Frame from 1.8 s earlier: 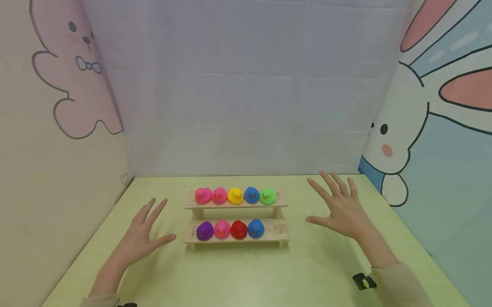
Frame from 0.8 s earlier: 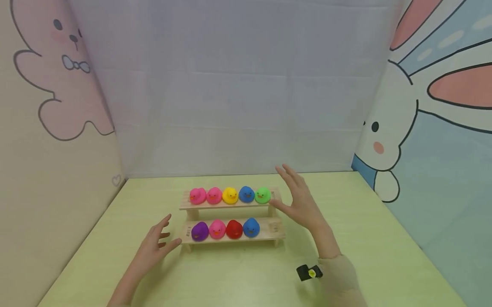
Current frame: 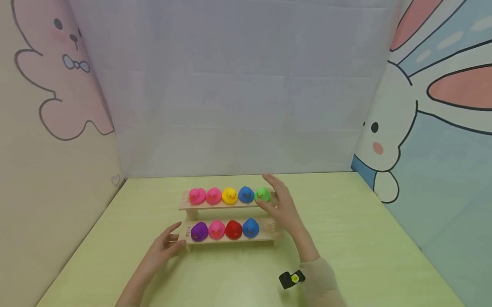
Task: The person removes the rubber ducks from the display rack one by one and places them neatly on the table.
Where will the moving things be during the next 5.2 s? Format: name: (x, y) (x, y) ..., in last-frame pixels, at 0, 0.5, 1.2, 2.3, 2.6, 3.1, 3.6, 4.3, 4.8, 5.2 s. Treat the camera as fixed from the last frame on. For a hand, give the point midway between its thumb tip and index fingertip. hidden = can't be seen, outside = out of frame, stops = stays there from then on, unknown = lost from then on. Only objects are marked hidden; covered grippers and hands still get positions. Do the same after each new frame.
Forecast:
green rubber duck: (263, 195) (263, 195) (263, 195) (263, 195) (264, 195) (266, 195) (273, 188) (284, 182) (290, 184) (293, 189)
right hand: (259, 189) (257, 193) (256, 192) (257, 193) (259, 193) (263, 192) (272, 186) (282, 181) (289, 182) (291, 187)

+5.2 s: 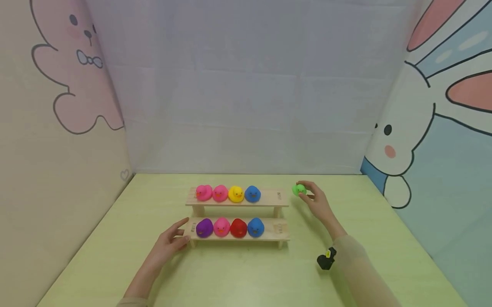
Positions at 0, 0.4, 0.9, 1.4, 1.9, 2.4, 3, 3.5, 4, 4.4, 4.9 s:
green rubber duck: (300, 190) (298, 198) (298, 202) stops
right hand: (298, 188) (296, 194) (297, 200) (298, 200) (298, 199) (298, 199) (298, 200) (299, 199) (294, 183) (283, 179) (268, 181)

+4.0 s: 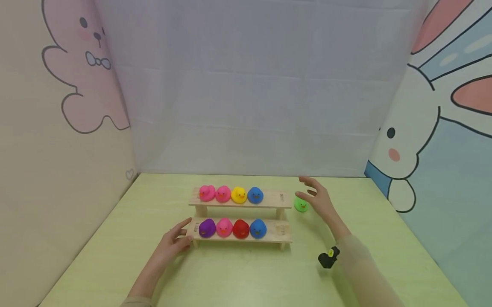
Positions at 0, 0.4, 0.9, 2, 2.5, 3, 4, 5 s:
right hand: (297, 185) (286, 181) (270, 182) (255, 191) stops

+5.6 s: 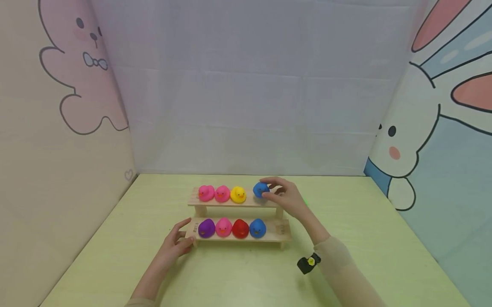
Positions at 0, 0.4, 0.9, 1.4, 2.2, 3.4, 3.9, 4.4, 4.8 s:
blue rubber duck: (261, 190) (270, 186) (279, 184) (286, 184) (303, 189) (315, 194) (317, 196) (317, 198) (317, 201)
right hand: (260, 188) (270, 184) (279, 181) (287, 180) (304, 186) (316, 193) (318, 194) (319, 197) (320, 199)

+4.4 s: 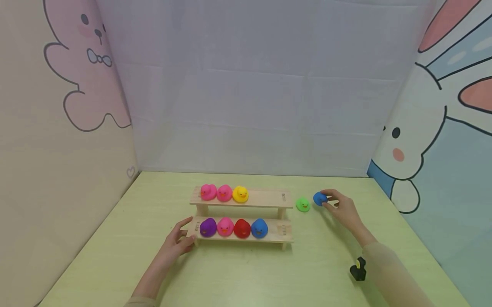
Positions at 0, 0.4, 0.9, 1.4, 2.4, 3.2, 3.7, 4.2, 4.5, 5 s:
right hand: (322, 197) (322, 200) (322, 203) (322, 204) (322, 203) (316, 196) (306, 190) (294, 185) (285, 185) (269, 183)

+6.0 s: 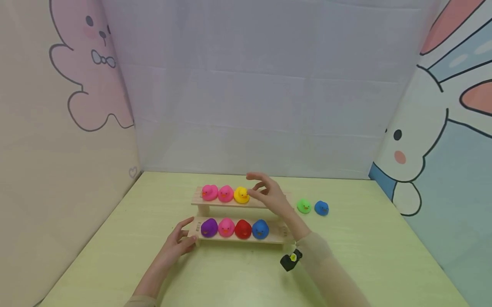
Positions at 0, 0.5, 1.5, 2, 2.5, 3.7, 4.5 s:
yellow rubber duck: (241, 195) (241, 195) (242, 195) (242, 195) (243, 195) (245, 195) (266, 180)
right hand: (246, 184) (243, 190) (241, 193) (241, 193) (241, 194) (243, 192) (267, 179)

